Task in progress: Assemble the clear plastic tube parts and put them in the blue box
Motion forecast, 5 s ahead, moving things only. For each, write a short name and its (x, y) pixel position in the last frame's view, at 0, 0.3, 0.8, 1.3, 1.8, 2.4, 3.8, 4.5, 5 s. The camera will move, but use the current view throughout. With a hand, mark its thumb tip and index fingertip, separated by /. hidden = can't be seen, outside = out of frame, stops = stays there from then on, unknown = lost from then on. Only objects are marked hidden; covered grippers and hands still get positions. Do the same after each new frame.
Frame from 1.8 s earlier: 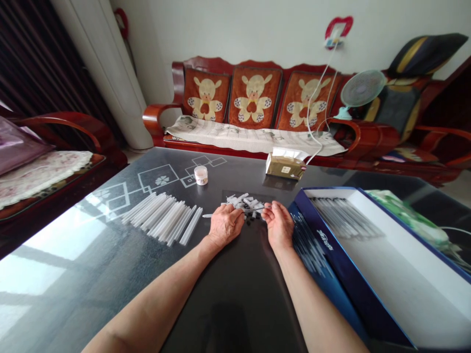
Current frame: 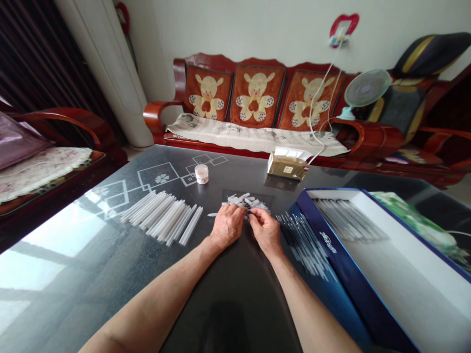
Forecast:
clear plastic pen tube: (227, 214) (228, 213) (229, 213) (231, 214) (230, 214) (231, 215) (234, 201) (223, 197) (226, 198)
left hand: (244, 214)/(247, 210) (244, 214)/(248, 210) (244, 214)/(246, 213) (248, 218)/(251, 218) (248, 216)/(249, 215) (247, 217)/(249, 216) (241, 206)/(241, 212) (224, 197)/(225, 193) (228, 198)/(229, 196)
right hand: (250, 214)/(249, 211) (250, 215)/(249, 212) (251, 214)/(250, 212) (253, 212)/(252, 222) (253, 213)/(250, 220) (253, 213)/(251, 218) (258, 210)/(251, 213) (253, 214)/(248, 212) (231, 235)/(228, 235)

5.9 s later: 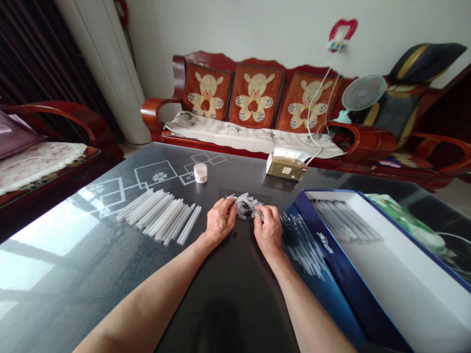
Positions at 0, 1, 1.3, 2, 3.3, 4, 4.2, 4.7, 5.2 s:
clear plastic pen tube: (226, 203) (233, 213) (234, 214) (239, 213) (358, 216) (342, 205) hidden hidden hidden
clear plastic pen tube: (191, 226) (191, 226) (191, 226) (191, 226) (191, 226) (191, 226) (191, 226) (190, 225) (193, 216)
clear pen cap: (258, 213) (252, 211) (251, 211) (248, 212) hidden hidden hidden hidden hidden
left hand: (235, 205)/(236, 202) (244, 215)/(247, 212) (244, 215)/(243, 217) (242, 215)/(242, 216) (236, 210)/(243, 198) (236, 212)/(243, 204) (237, 213)/(244, 205) (195, 217)/(191, 216) (195, 215)/(198, 213)
right hand: (258, 214)/(255, 210) (258, 209)/(255, 204) (258, 207)/(255, 204) (255, 206)/(253, 208) (372, 221)/(365, 218) (350, 208)/(347, 203) (286, 223)/(278, 218) (258, 231)/(251, 228) (258, 231)/(251, 228)

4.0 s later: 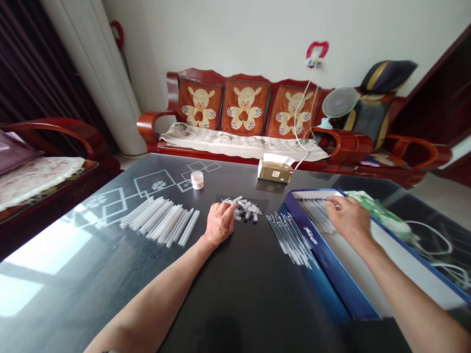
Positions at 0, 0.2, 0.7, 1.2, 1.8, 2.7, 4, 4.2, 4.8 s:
clear plastic pen tube: (191, 227) (191, 227) (189, 228) (192, 219) (225, 213) (222, 207) (223, 213) (224, 214) (219, 214)
thin pen refill: hidden hidden hidden hidden hidden (282, 236) (264, 213) (256, 214) (243, 211)
left hand: (231, 213)/(237, 206) (232, 214)/(238, 206) (194, 220)/(190, 220) (193, 218)/(196, 217) (233, 211)/(231, 207) (227, 209)/(231, 203) (237, 215)/(240, 207) (239, 217)/(242, 210) (237, 214)/(238, 212)
right hand: (328, 203)/(326, 199) (274, 219)/(268, 216) (251, 230)/(246, 227) (252, 229)/(246, 227) (252, 229)/(246, 227) (284, 224)/(285, 229) (259, 207)/(253, 210) (254, 208)/(248, 211) (260, 206)/(261, 207)

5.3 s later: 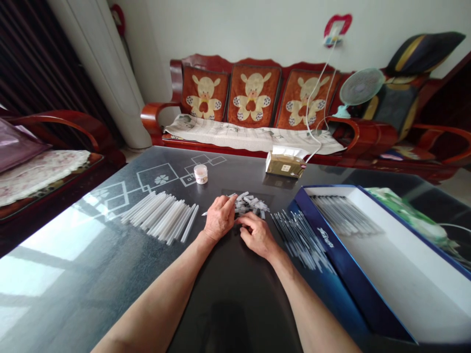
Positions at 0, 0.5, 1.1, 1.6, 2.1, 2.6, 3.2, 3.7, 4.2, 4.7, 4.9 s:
clear plastic pen tube: (220, 210) (224, 209) (227, 211) (227, 212) (228, 212) (228, 213) (228, 213) (229, 213) (228, 213) (231, 210) (241, 198)
left hand: (233, 205)/(238, 196) (240, 210)/(244, 204) (244, 214)/(247, 209) (244, 214)/(247, 210) (245, 216)/(249, 210) (246, 216)/(249, 212) (246, 217)/(249, 212) (246, 218)/(249, 213) (246, 218)/(249, 213) (246, 215)/(249, 205) (239, 206)/(237, 210)
right hand: (243, 228)/(233, 225) (250, 213)/(250, 210) (249, 214)/(248, 208) (248, 215)/(246, 209) (249, 212)/(247, 216) (250, 212)/(247, 218) (252, 210)/(249, 221) (251, 212)/(249, 220) (250, 212)/(249, 220) (251, 211)/(249, 216) (264, 205)/(257, 210)

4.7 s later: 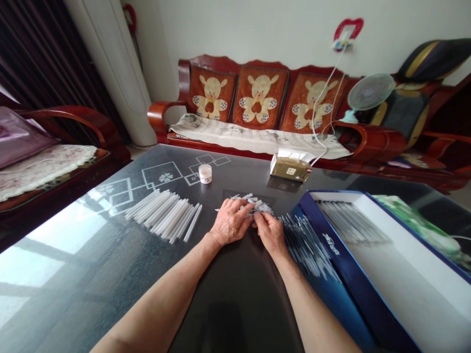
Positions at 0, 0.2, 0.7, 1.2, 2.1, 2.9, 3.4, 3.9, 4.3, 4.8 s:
clear plastic pen tube: (235, 212) (245, 199) (223, 200) (231, 199) (234, 215) (236, 216) (239, 217) (243, 216) (244, 216) (255, 210)
clear pen cap: hidden hidden hidden hidden (263, 212) (257, 216) (254, 217) (255, 218) (255, 218) (268, 214)
left hand: (250, 217)/(254, 207) (243, 208)/(242, 212) (225, 195)/(227, 202) (233, 200)/(236, 194) (248, 218)/(251, 211) (248, 218)/(250, 220) (252, 219)/(243, 229) (251, 219)/(248, 220) (252, 218)/(251, 215) (242, 209)/(241, 200)
right hand: (256, 213)/(253, 218) (269, 208)/(261, 212) (250, 224)/(242, 217) (250, 226)/(244, 224) (265, 212)/(260, 210) (263, 213)/(258, 204) (262, 212)/(260, 210) stops

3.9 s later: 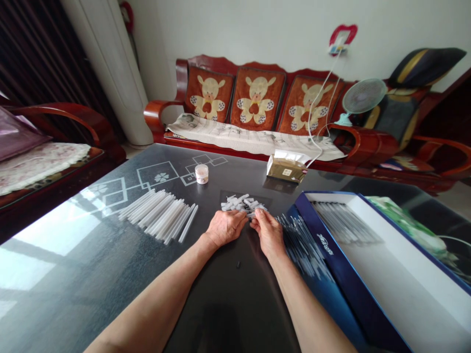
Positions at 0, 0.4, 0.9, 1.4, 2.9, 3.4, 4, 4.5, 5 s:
clear plastic pen tube: (238, 217) (239, 216) (251, 210) (252, 209) hidden hidden hidden hidden hidden
clear plastic pen tube: (189, 224) (189, 224) (189, 224) (189, 224) (189, 224) (190, 215) (202, 228) (218, 226) (236, 215)
clear pen cap: (250, 219) (251, 218) (264, 215) hidden hidden hidden hidden hidden hidden
left hand: (247, 219)/(243, 220) (248, 219)/(247, 215) (238, 209)/(237, 200) (231, 205)/(225, 186) (223, 205)/(226, 200) (204, 219)/(208, 219) (196, 222)/(207, 222) (220, 228)/(225, 227) (249, 218)/(251, 212)
right hand: (257, 210)/(256, 211) (257, 210)/(256, 211) (256, 212)/(258, 211) (259, 217)/(254, 213) (259, 232)/(254, 231) stops

